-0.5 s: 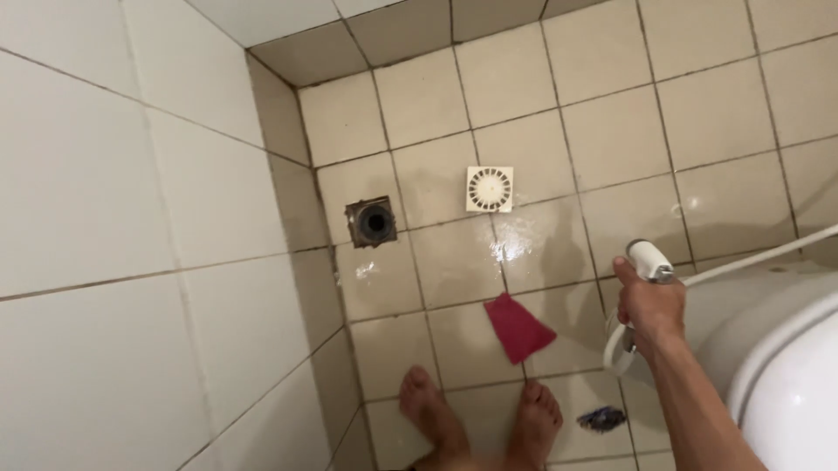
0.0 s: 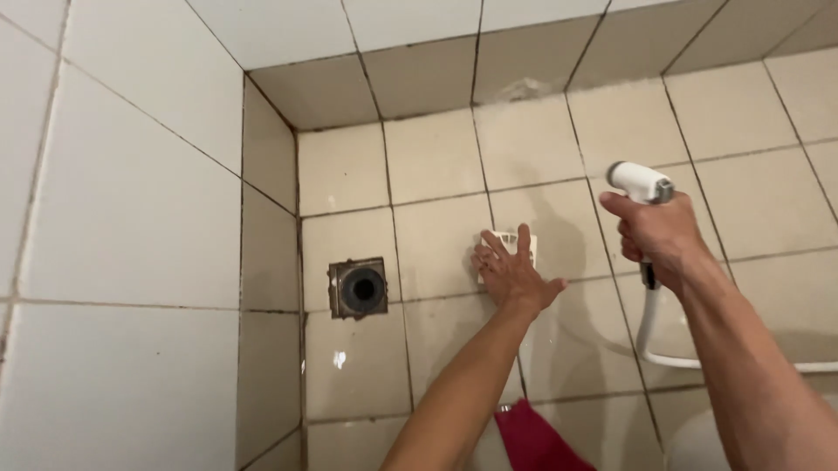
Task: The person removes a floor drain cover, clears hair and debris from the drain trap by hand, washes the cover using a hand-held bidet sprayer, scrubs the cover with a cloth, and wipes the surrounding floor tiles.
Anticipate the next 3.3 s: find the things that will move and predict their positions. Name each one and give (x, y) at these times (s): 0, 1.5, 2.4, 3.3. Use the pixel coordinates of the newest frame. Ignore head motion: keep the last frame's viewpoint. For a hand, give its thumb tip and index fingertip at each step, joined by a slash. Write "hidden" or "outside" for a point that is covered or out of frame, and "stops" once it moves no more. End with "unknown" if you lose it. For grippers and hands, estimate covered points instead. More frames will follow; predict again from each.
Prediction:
white square drain cover: (508, 255) (423, 419) (388, 420) (406, 412)
white bidet sprayer: (643, 187) (587, 260) (477, 413) (614, 314)
left hand: (560, 287)/(517, 228) (469, 418)/(434, 358) (441, 406)/(395, 354) (453, 404)/(409, 347)
right hand: (603, 201)/(616, 210) (554, 277)/(576, 291) (453, 447)/(492, 433) (555, 318)/(582, 335)

